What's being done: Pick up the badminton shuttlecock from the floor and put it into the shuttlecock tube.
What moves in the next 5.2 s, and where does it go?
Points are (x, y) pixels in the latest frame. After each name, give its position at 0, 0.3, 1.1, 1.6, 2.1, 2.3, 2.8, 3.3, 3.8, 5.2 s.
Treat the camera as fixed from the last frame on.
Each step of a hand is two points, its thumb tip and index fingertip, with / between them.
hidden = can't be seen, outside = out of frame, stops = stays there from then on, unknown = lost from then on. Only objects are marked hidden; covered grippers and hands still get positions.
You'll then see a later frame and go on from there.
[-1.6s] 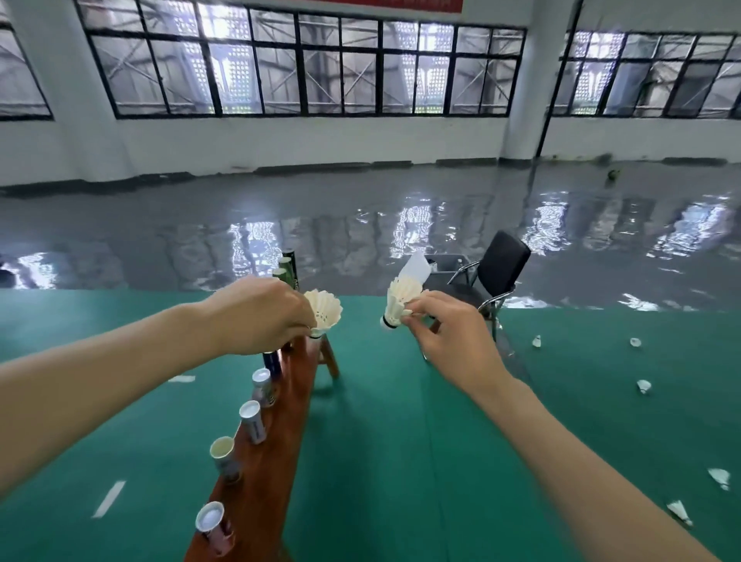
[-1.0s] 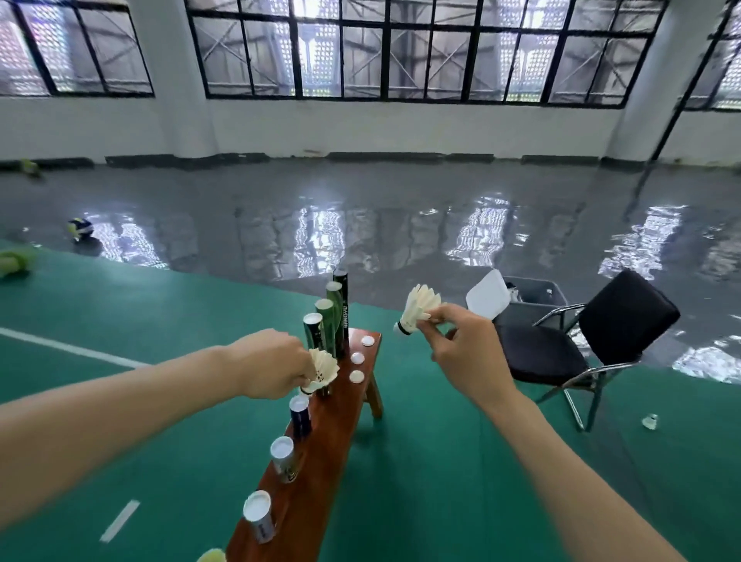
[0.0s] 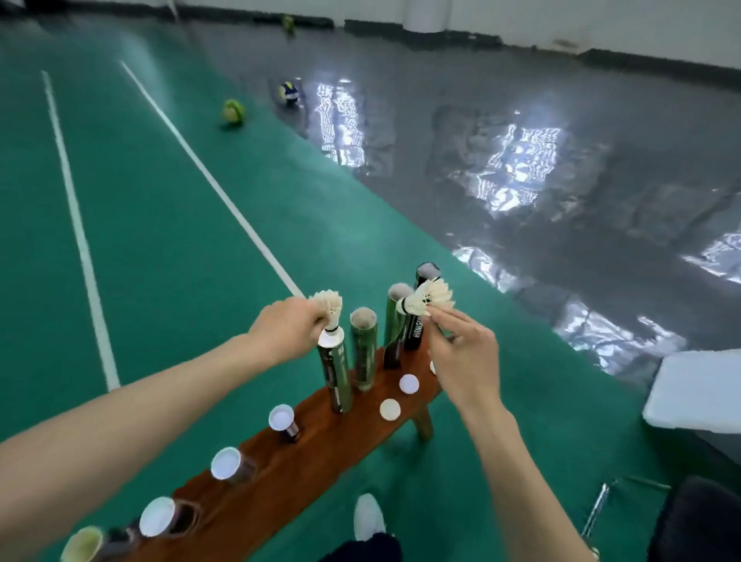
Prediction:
white feather shuttlecock: (328, 311) (359, 290) (364, 311) (363, 314) hidden hidden hidden hidden hidden hidden
white feather shuttlecock: (426, 298) (429, 265) (392, 243) (384, 254) (366, 313) (362, 317) hidden hidden hidden hidden
left hand: (319, 319)/(321, 326) (353, 300)/(350, 312) (376, 324)/(373, 330) (375, 324)/(370, 329) (343, 334)/(338, 334) (347, 331)/(343, 331) (296, 311)/(288, 300) outside unknown
right hand: (425, 317)/(423, 308) (429, 282)/(427, 274) (401, 255)/(396, 251) (393, 265)/(386, 262) (366, 324)/(371, 326) (360, 331)/(371, 331) (333, 291)/(337, 294) outside unknown

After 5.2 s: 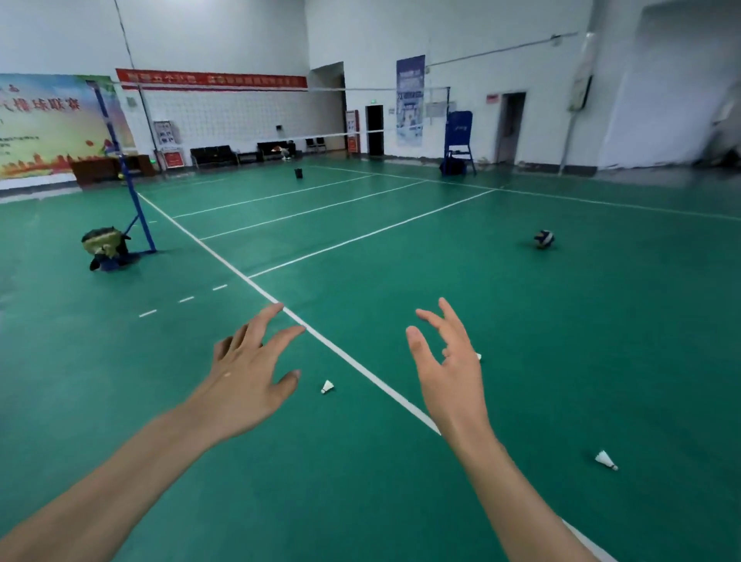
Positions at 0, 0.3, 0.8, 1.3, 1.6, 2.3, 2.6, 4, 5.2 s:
white feather shuttlecock: (328, 387) (328, 387) (328, 387) (328, 387) (328, 387) (344, 382) (351, 380) (413, 371) (434, 237)
white feather shuttlecock: (455, 388) (455, 388) (455, 388) (455, 388) (455, 388) hidden hidden (429, 394) (462, 252)
left hand: (298, 372)/(302, 327) (347, 307)/(352, 281) (326, 277)/(330, 263) (348, 257)/(354, 255) (350, 299)/(352, 299) unknown
right hand: (414, 328)/(415, 308) (418, 279)/(420, 272) (371, 238)/(375, 235) (371, 236)/(374, 234) (372, 286)/(372, 286) (369, 380)/(369, 381) (378, 382)/(378, 384) (425, 388)/(428, 390) (457, 249)/(462, 243)

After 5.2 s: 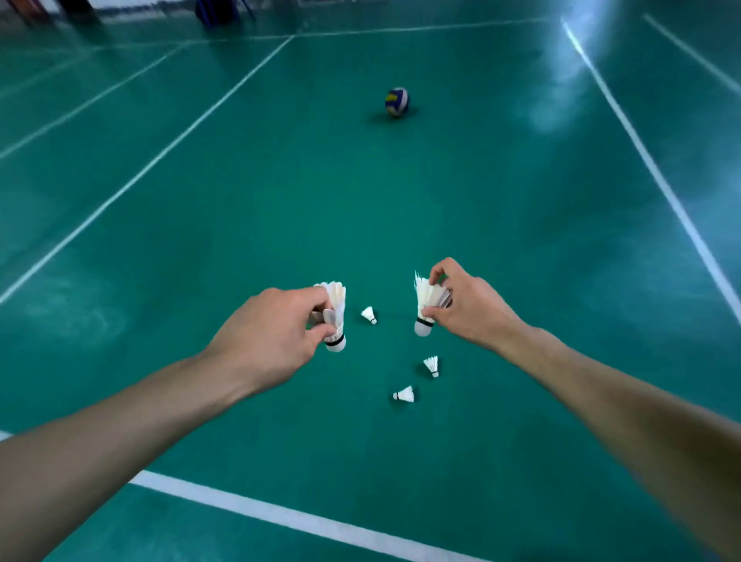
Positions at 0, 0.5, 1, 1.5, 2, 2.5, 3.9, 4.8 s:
white feather shuttlecock: (332, 314) outside hidden hidden hidden hidden hidden hidden
white feather shuttlecock: (430, 304) (740, 18) hidden hidden hidden hidden hidden hidden
left hand: (333, 325)/(325, 327) outside unknown
right hand: (425, 312)/(434, 289) outside unknown

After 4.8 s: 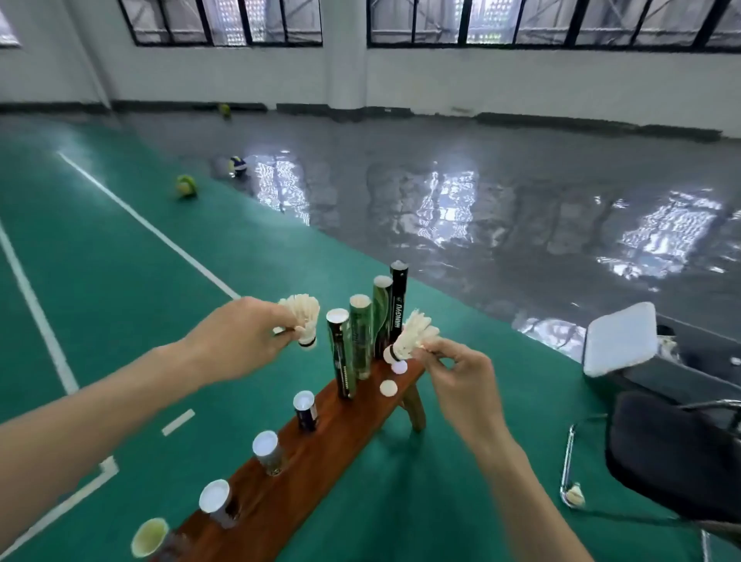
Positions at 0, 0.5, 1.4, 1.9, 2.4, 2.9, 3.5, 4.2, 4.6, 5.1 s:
white feather shuttlecock: (301, 319) (331, 285) (358, 302) (360, 303) (358, 301) hidden hidden hidden hidden hidden
white feather shuttlecock: (411, 337) (414, 275) (381, 250) (379, 248) (375, 255) (357, 301) (356, 310) hidden hidden hidden
left hand: (298, 334)/(297, 338) (332, 295)/(333, 298) (370, 301)/(366, 313) (375, 309)/(369, 315) (371, 304)/(367, 312) (351, 299)/(351, 302) (352, 302)/(352, 308) (302, 307)/(301, 301) (84, 523)/outside unknown
right hand: (413, 355)/(409, 358) (418, 284)/(413, 285) (389, 250)/(384, 250) (385, 249)/(381, 246) (383, 258)/(381, 262) (360, 307)/(367, 310) (364, 317)/(367, 320) (312, 278)/(311, 281) (100, 402)/(20, 385) unknown

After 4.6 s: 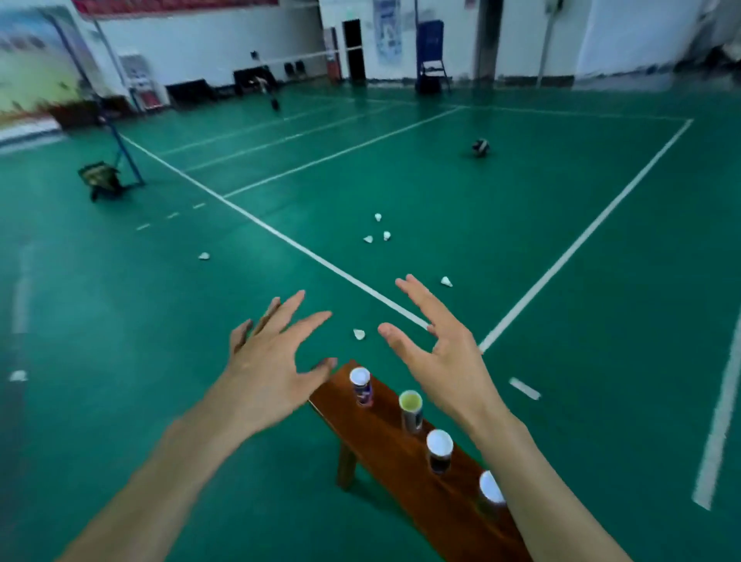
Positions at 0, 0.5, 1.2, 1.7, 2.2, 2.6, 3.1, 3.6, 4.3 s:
left hand: (337, 361)/(329, 307) (130, 249)/(135, 221) (186, 160)/(192, 154) (248, 142)/(255, 141) (301, 131)/(307, 129) (325, 114)/(330, 112) (345, 106)/(351, 104) (356, 152)/(362, 149) (370, 240)/(378, 239)
right hand: (383, 328)/(395, 279) (215, 218)/(215, 203) (235, 149)/(229, 145) (276, 136)/(274, 133) (327, 126)/(326, 124) (342, 115)/(341, 113) (355, 107)/(355, 105) (371, 150)/(375, 144) (388, 237)/(393, 231)

